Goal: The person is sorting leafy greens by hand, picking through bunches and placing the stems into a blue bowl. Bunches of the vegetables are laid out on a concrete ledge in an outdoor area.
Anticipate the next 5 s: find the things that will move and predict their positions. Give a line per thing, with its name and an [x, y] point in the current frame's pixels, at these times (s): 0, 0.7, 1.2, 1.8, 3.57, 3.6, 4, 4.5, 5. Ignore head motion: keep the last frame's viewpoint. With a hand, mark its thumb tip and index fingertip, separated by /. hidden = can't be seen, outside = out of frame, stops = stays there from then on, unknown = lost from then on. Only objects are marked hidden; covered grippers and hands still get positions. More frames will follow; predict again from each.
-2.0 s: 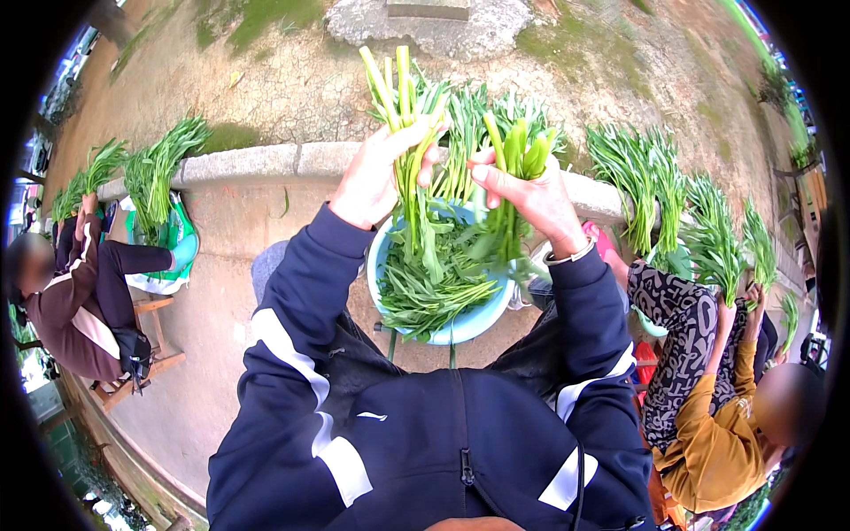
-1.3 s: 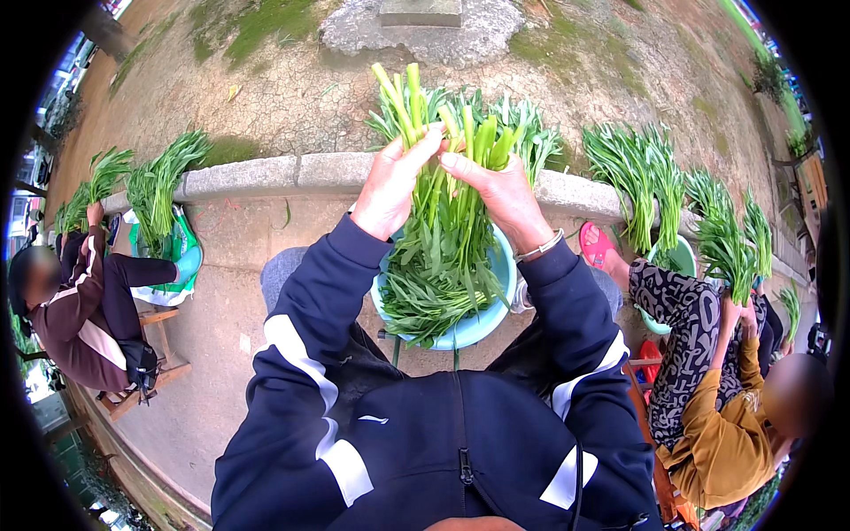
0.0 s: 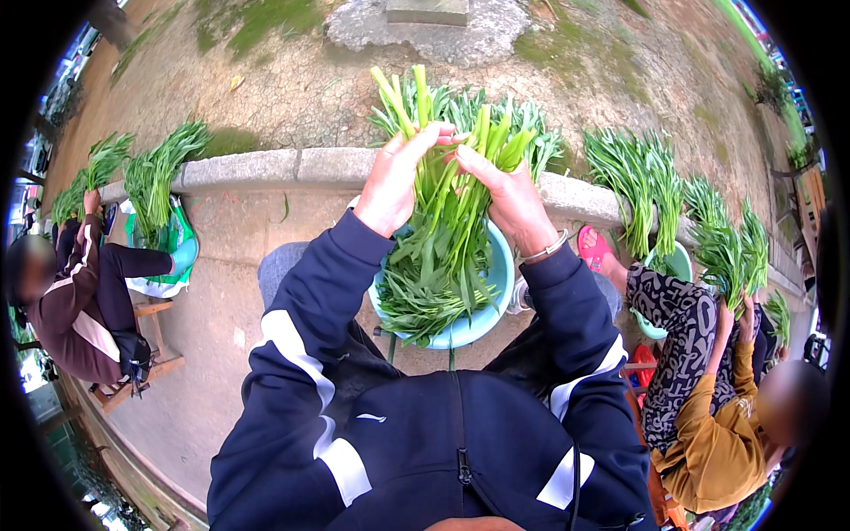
large bunch of leafy green stems: [478, 183] [583, 178] [549, 186] [490, 180] [516, 181] [515, 181] [519, 182] [552, 181] [521, 180]
small bunch of leafy green stems: [424, 159] [361, 151] [423, 175] [444, 167] [441, 200] [442, 200] [441, 197] [425, 177] [392, 179]
left hand: [430, 126]/[449, 126] [363, 103]/[383, 102] [432, 138]/[451, 140] [463, 160]/[470, 151] [459, 156]/[482, 165] [456, 155]/[482, 164] [448, 147]/[478, 160] [441, 157]/[459, 166] [455, 189]/[456, 170]
right hand: [465, 152]/[458, 142] [640, 138]/[627, 119] [544, 145]/[543, 145] [472, 145]/[470, 135] [501, 138]/[495, 125] [502, 138]/[495, 125] [509, 138]/[501, 124] [554, 134]/[550, 126] [497, 183]/[498, 170]

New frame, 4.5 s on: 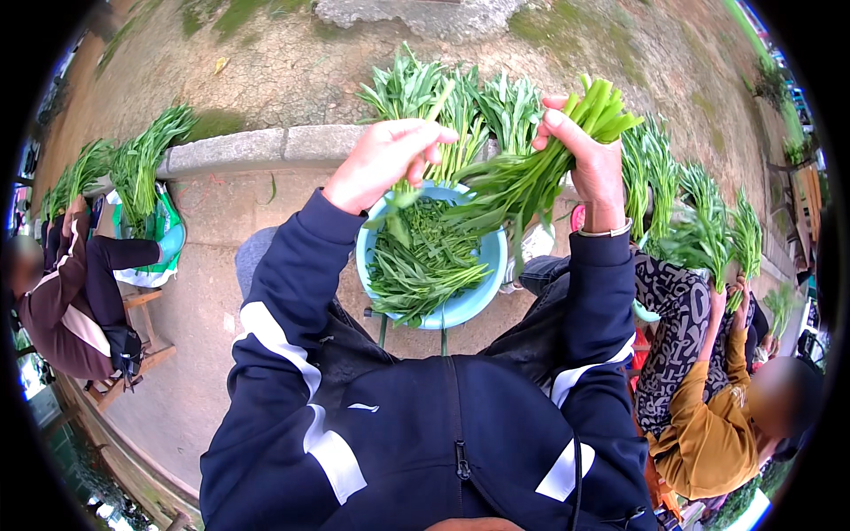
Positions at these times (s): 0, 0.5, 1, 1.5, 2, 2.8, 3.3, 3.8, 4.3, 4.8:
large bunch of leafy green stems: [550, 159] [517, 157] [514, 152] [526, 165] [512, 195] [468, 173] [457, 178] [451, 180] [429, 167] [423, 165]
small bunch of leafy green stems: [416, 153] [380, 156] [378, 151] [385, 147] [388, 161] hidden hidden hidden hidden hidden
left hand: [433, 131]/[452, 141] [447, 165]/[448, 146] [443, 153]/[450, 137] [440, 138]/[444, 120] [402, 98]/[428, 100] [449, 129]/[455, 108] [478, 207]/[475, 148] [474, 195]/[477, 158] [465, 159]/[467, 148] [456, 154]/[456, 130]
right hand: [553, 110]/[548, 102] [492, 160]/[493, 146] [490, 150]/[487, 139] [517, 113]/[519, 101] [475, 173]/[474, 161] [445, 139]/[448, 117] [444, 134]/[445, 115] [441, 137]/[446, 127] [503, 104]/[478, 91] [486, 119]/[492, 109]

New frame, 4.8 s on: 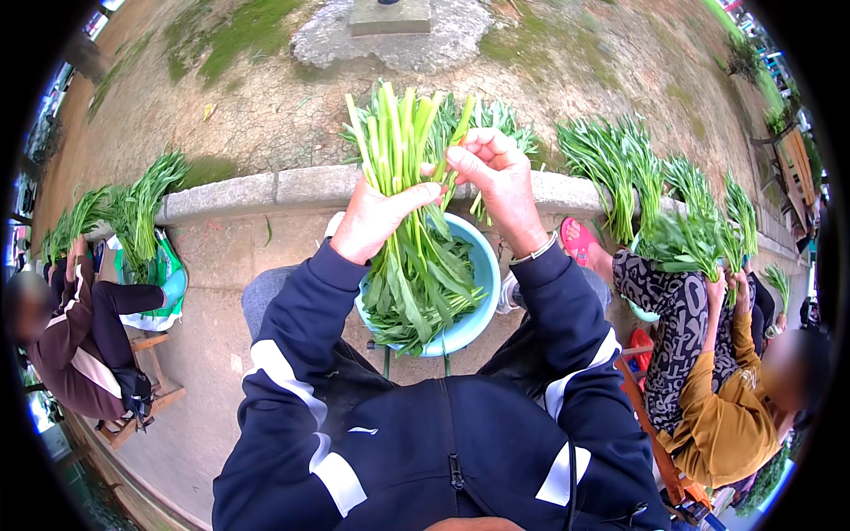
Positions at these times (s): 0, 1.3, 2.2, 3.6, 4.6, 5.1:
large bunch of leafy green stems: [402, 203] [404, 198] [395, 202] [390, 205] [368, 198] [390, 216]
left hand: [431, 189]/[431, 165] [440, 185]/[437, 170] [429, 191]/[427, 180] [423, 194]/[420, 176] [392, 173]/[395, 165] [426, 200]/[426, 186]
right hand: [455, 153]/[461, 141] [447, 163]/[448, 150] [458, 154]/[451, 150] [450, 157]/[450, 152] [430, 227]/[428, 221] [445, 162]/[432, 162]

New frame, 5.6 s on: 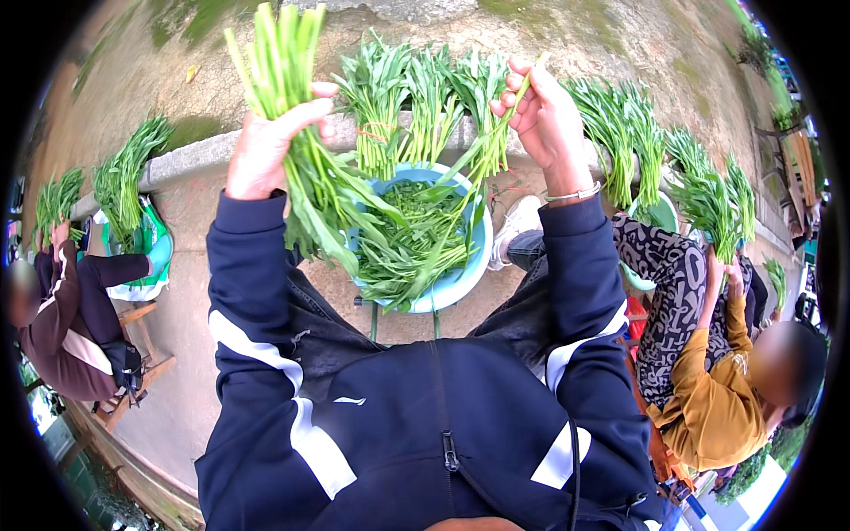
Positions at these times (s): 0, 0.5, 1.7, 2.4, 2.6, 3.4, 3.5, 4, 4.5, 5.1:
large bunch of leafy green stems: [300, 133] [384, 154] [362, 143] [377, 144] [393, 148] [449, 161] [441, 164] [356, 165] [380, 180] [416, 187]
small bunch of leafy green stems: [497, 133] [485, 134] [486, 118] [565, 113] [554, 118] [531, 137] [530, 140] [555, 151] [490, 159] [500, 159]
left hand: [324, 104]/[329, 88] [417, 148]/[422, 126] [392, 129]/[396, 109] [409, 131]/[413, 112] [432, 134]/[435, 117] [491, 141]/[489, 123] [482, 142]/[483, 128] [387, 131]/[394, 115] [410, 173]/[420, 156] [449, 175]/[458, 153]
right hand: [538, 66]/[511, 65] [487, 72]/[472, 75] [502, 68]/[480, 70] [541, 73]/[546, 81] [529, 76]/[527, 82] [547, 94]/[522, 85] [551, 97]/[522, 89] [616, 104]/[589, 87] [496, 92]/[478, 88] [480, 117]/[475, 120]

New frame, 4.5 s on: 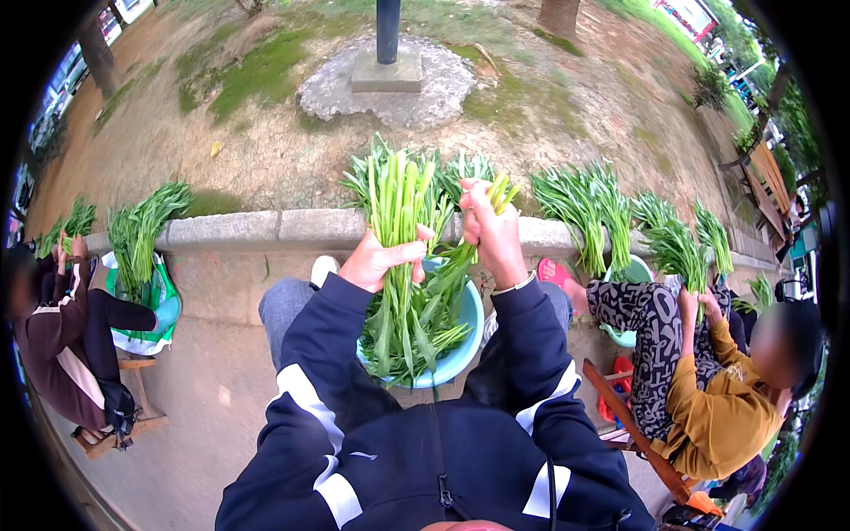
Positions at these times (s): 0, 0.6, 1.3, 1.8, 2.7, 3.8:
large bunch of leafy green stems: [397, 252] [421, 261] [393, 252] [399, 251] [412, 256] [409, 254]
small bunch of leafy green stems: [475, 236] [483, 236] [473, 241] [507, 242] [478, 238] [470, 238]
left hand: [420, 246]/[426, 236] [447, 250]/[452, 236] [412, 238]/[415, 241] [401, 250]/[423, 253] [418, 268]/[444, 259] [429, 233]/[432, 230]
right hand: [477, 186]/[464, 184] [466, 206]/[463, 209] [491, 190]/[478, 194] [502, 198]/[498, 204] [471, 199]/[456, 208] [451, 213]/[443, 220]

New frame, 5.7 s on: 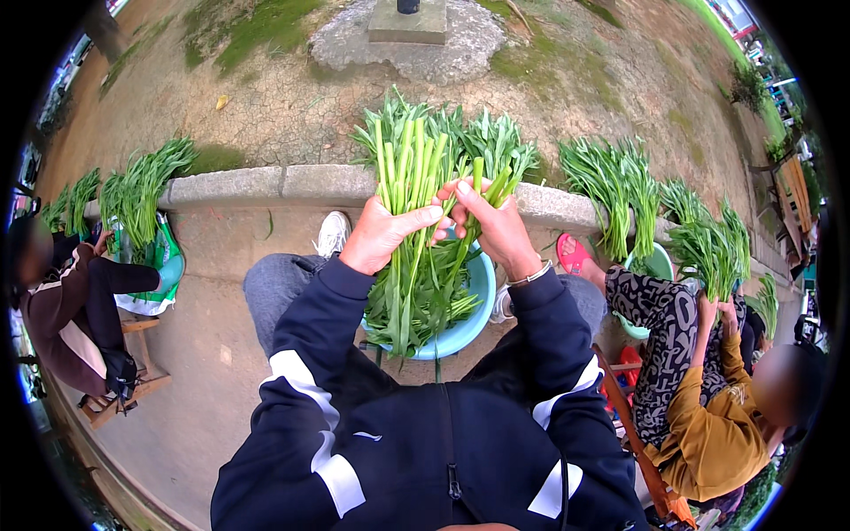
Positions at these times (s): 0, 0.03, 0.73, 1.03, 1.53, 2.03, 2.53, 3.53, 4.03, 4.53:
large bunch of leafy green stems: [409, 226] [408, 226] [414, 231] [416, 236] [408, 228] [412, 231] [396, 232] [405, 225] [401, 226] [391, 217]
small bunch of leafy green stems: [478, 216] [477, 216] [504, 217] [484, 217] [489, 216] [504, 215] [525, 225] [515, 210] [511, 210] [491, 237]
left hand: [436, 208]/[438, 195] [435, 208]/[439, 196] [447, 223]/[444, 206] [451, 228]/[447, 205] [427, 195]/[438, 197] [437, 207]/[441, 206] [433, 221]/[431, 216] [435, 230]/[436, 219] [431, 224]/[431, 214] [421, 204]/[416, 193]
right hand: [462, 185]/[448, 188] [461, 184]/[447, 188] [486, 181]/[485, 178] [463, 184]/[464, 178] [496, 169]/[482, 161] [478, 186]/[479, 177] [493, 218]/[488, 208] [489, 198]/[494, 191] [499, 181]/[498, 178] [458, 223]/[458, 216]

